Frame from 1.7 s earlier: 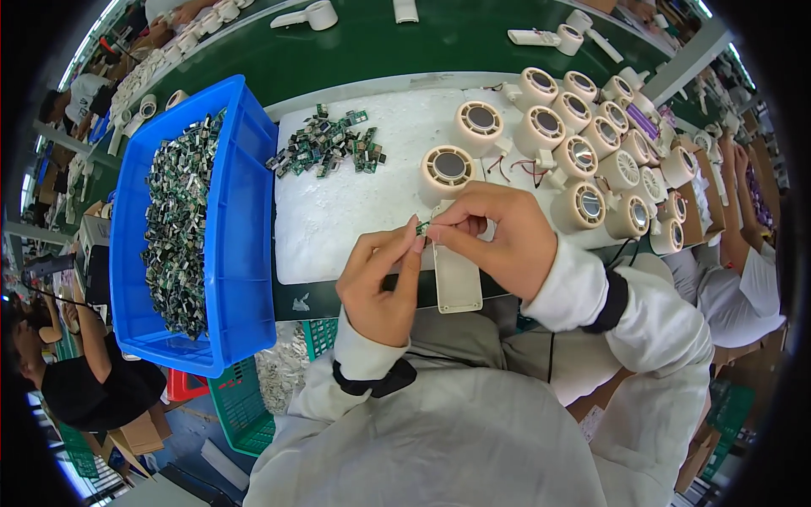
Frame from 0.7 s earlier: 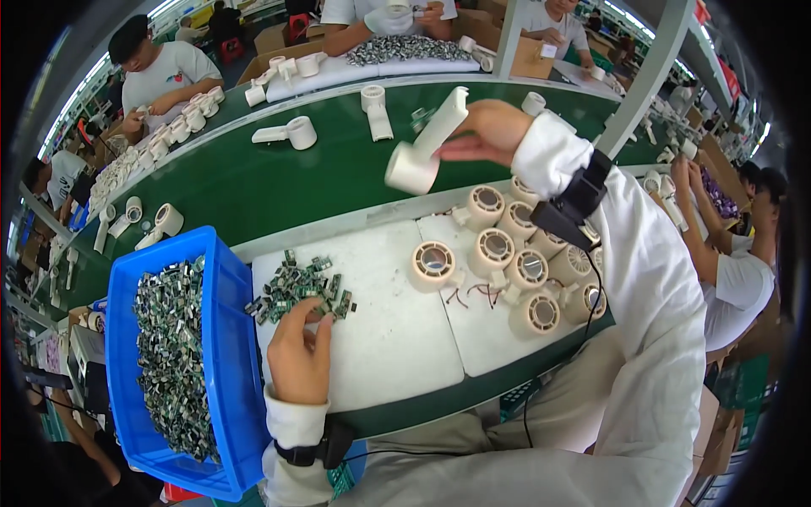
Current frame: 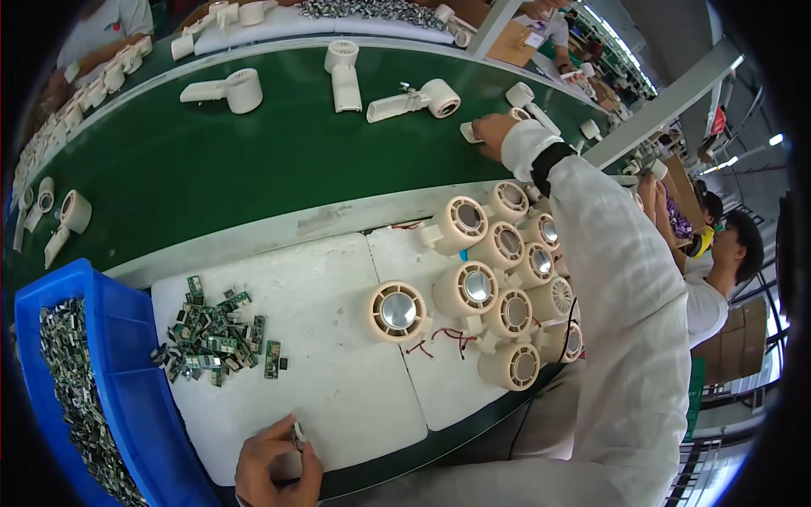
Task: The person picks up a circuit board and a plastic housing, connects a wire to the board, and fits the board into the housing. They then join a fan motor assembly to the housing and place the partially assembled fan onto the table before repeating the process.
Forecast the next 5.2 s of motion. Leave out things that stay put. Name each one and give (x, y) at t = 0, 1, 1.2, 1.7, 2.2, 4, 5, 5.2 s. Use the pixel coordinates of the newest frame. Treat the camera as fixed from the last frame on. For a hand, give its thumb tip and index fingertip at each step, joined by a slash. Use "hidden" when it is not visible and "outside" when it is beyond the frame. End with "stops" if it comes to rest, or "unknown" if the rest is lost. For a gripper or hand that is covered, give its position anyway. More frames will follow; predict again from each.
cream handheld fan housing: (479, 131) (354, 399) (353, 401) (348, 406) (345, 420) (352, 407) (360, 421) (356, 423)
small green circuit board: (299, 436) (278, 407) (285, 418) (362, 453) (290, 406) (317, 389) (326, 402) (320, 395)
left hand: (301, 446)/(287, 438) (289, 433)/(262, 426) (310, 447)/(279, 439) (379, 484)/(360, 472) (311, 444)/(292, 420) (313, 439)/(309, 412) (319, 450)/(314, 430) (314, 444)/(306, 421)
right hand: (488, 153)/(482, 140) (415, 470)/(409, 474) (413, 466)/(396, 466) (359, 434)/(337, 431) (334, 429)/(332, 416) (342, 428)/(334, 413) (350, 445)/(340, 435) (351, 445)/(340, 438)

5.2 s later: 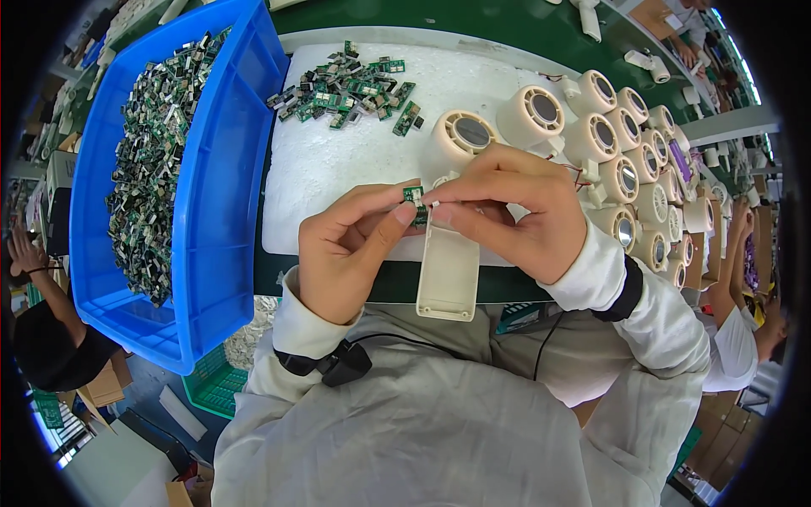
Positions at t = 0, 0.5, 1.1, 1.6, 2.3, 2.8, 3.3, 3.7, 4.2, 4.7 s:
cream handheld fan housing: (452, 222) (453, 216) (458, 213) (440, 213) outside (533, 37) stops
cream handheld fan housing: hidden hidden hidden hidden hidden (581, 7) (613, 5) hidden (465, 225) (459, 221)
small green circuit board: (414, 203) (422, 202) (427, 212) (412, 201) outside (525, 23) (525, 23) (525, 23) hidden hidden
small green circuit board: hidden hidden hidden hidden hidden hidden (327, 161) (295, 169) (370, 182) (356, 186)
left hand: (405, 220)/(412, 187) (412, 222)/(419, 188) (418, 233)/(431, 201) (411, 229)/(423, 192) (333, 179)/(326, 138) (324, 176)/(317, 145) (316, 194)/(309, 164) (297, 181)/(290, 145) (358, 196)/(373, 165) (359, 199)/(358, 170)
right hand: (454, 217)/(447, 201) (467, 210)/(458, 199) (476, 222)/(474, 215) (454, 223)/(460, 214) outside outside (619, 31)/(627, 13) unknown

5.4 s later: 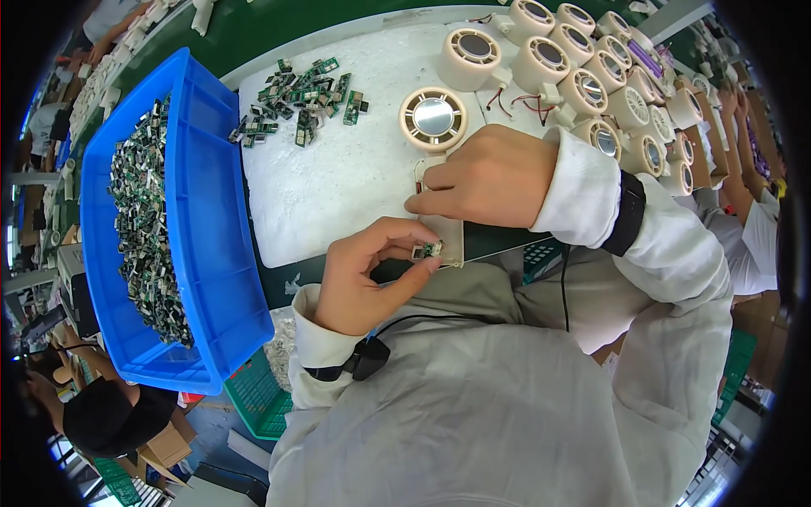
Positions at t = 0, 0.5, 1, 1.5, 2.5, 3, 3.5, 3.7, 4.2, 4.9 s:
cream handheld fan housing: (436, 175) (429, 178) (425, 177) (430, 175) (435, 195) (439, 187) (429, 183) (431, 183) (432, 182) (425, 182)
small green circuit board: (427, 251) (374, 198) (376, 184) (363, 182) (397, 202) (403, 198) (392, 188) (394, 187) (408, 186) (386, 186)
left hand: (428, 267)/(429, 238) (391, 217)/(376, 189) (395, 196)/(374, 172) (381, 198)/(366, 160) (382, 213)/(387, 183) (391, 214)/(391, 183) (384, 203)/(377, 173) (386, 202)/(379, 172) (397, 209)/(394, 177) (390, 212)/(382, 176)
right hand: (450, 200)/(423, 197) (418, 190)/(415, 178) (416, 194)/(410, 176) (413, 185)/(408, 166) (421, 196)/(417, 182) (419, 197)/(415, 183) (421, 190)/(418, 179) (426, 186)/(421, 177) (434, 186)/(428, 176) (415, 194)/(412, 183)

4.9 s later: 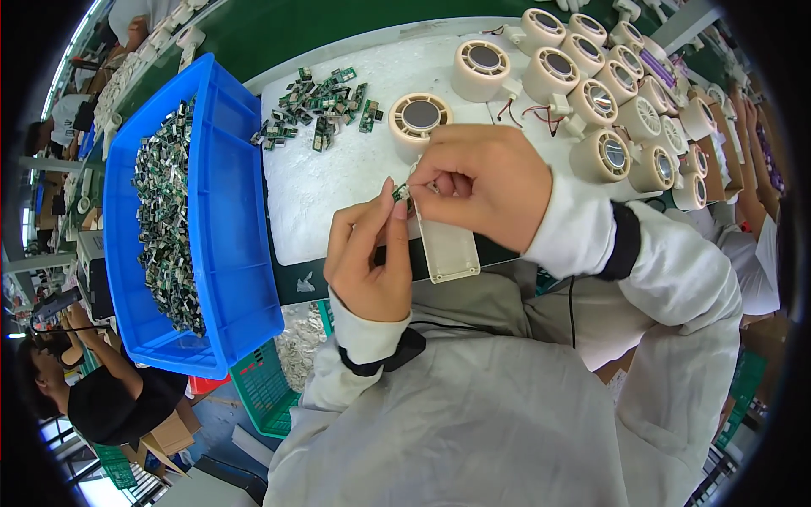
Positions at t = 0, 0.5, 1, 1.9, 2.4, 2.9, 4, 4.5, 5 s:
cream handheld fan housing: (436, 190) (430, 173) outside (438, 6) stops
cream handheld fan housing: hidden outside outside outside (482, 26) (474, 197) (442, 188) (438, 195) (448, 191)
small green circuit board: (400, 194) (393, 167) (392, 92) outside outside outside hidden hidden hidden
small green circuit board: hidden hidden (349, 177) (365, 219) (338, 178) (355, 206) (424, 255) (397, 239) (394, 210)
left hand: (401, 219)/(394, 184) (345, 177)/(325, 142) (338, 193)/(334, 180) (368, 232)/(366, 208) (334, 199)/(329, 177) (360, 216)/(352, 202) (418, 259)/(416, 232) (410, 256)/(404, 228) (412, 218)/(398, 190)
right hand: (425, 201)/(422, 191) (420, 142)/(418, 128) outside outside outside (504, 221)/(527, 234) (453, 210)/(428, 193) (427, 212)/(426, 203) (427, 216)/(428, 195)

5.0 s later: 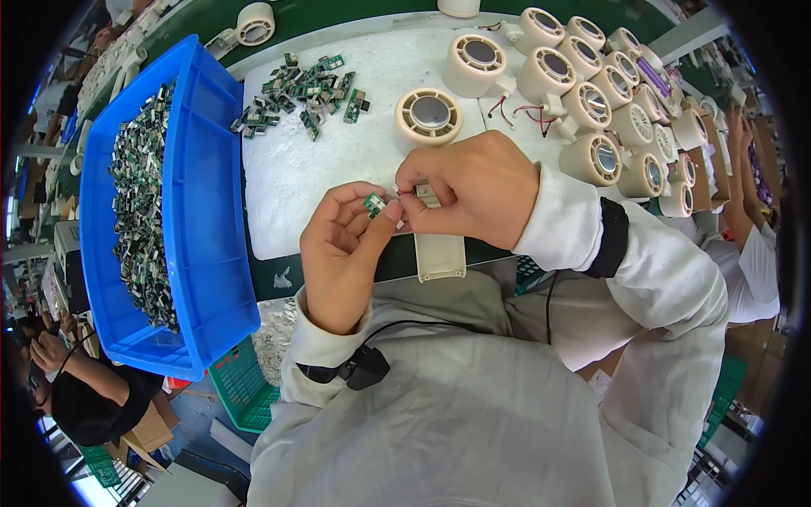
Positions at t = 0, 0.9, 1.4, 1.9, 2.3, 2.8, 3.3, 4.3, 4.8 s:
cream handheld fan housing: (433, 188) (458, 185) (454, 191) (447, 194) (449, 204) (433, 191) (438, 186) stops
small green circuit board: (376, 205) (406, 193) (416, 194) (415, 200) (419, 219) (399, 198) (401, 191) (411, 191) (412, 191)
left hand: (395, 215)/(381, 185) (395, 208)/(394, 171) (397, 210)/(400, 181) (393, 216)/(401, 187) (398, 227)/(408, 199) (383, 214)/(387, 188) (389, 208)/(385, 179) (398, 213)/(396, 181) (397, 215)/(397, 182)
right hand: (411, 213)/(413, 191) (434, 191)/(434, 177) (434, 199)/(433, 185) (431, 204)/(426, 187) (433, 215)/(424, 200) (418, 205)/(407, 193) (428, 198)/(420, 188) (436, 188)/(427, 176) (439, 192)/(433, 178)

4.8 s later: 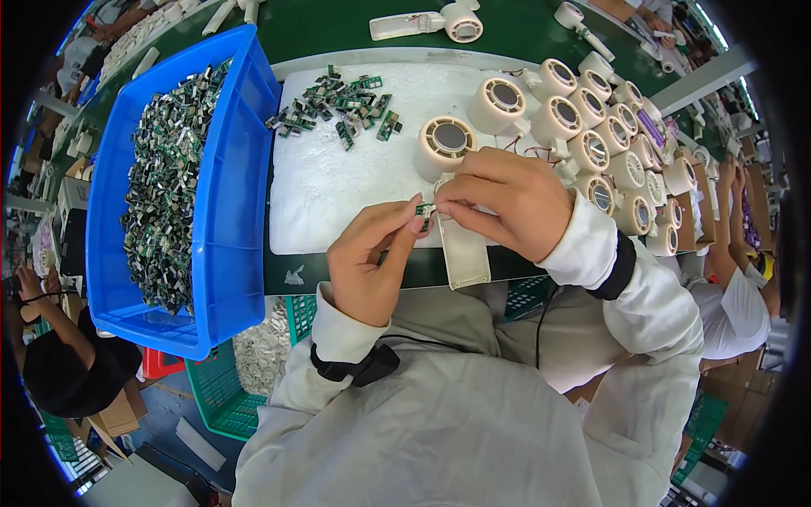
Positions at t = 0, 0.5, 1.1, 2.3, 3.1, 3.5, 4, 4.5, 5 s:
cream handheld fan housing: (596, 66) (596, 66) (596, 66) (629, 86) hidden hidden hidden hidden hidden
cream handheld fan housing: (456, 205) (447, 211) (429, 130) (590, 42) (590, 42) (590, 42) (590, 42) (590, 42) hidden
cream handheld fan housing: outside outside outside outside outside outside (527, 58) (466, 189) (448, 204)
small green circuit board: (424, 212) (422, 204) (387, 127) (572, 36) hidden hidden hidden hidden hidden
small green circuit board: hidden hidden hidden (359, 189) (364, 200) (358, 197) (365, 184) (378, 196) (427, 269)
left hand: (414, 228)/(418, 199) (412, 236)/(412, 198) (361, 176)/(350, 132) (353, 208)/(351, 194) (339, 214)/(342, 189) (353, 214)/(354, 193) (367, 197)/(363, 175) (376, 203)/(361, 175) (419, 281)/(438, 259)
right hand: (456, 211)/(453, 198) (440, 223)/(440, 211) (449, 114)/(444, 101) (617, 82)/(627, 75) (535, 24)/(556, 22) (586, 24)/outside (597, 136)/(582, 39) (506, 250)/(492, 186) (455, 226)/(431, 208)

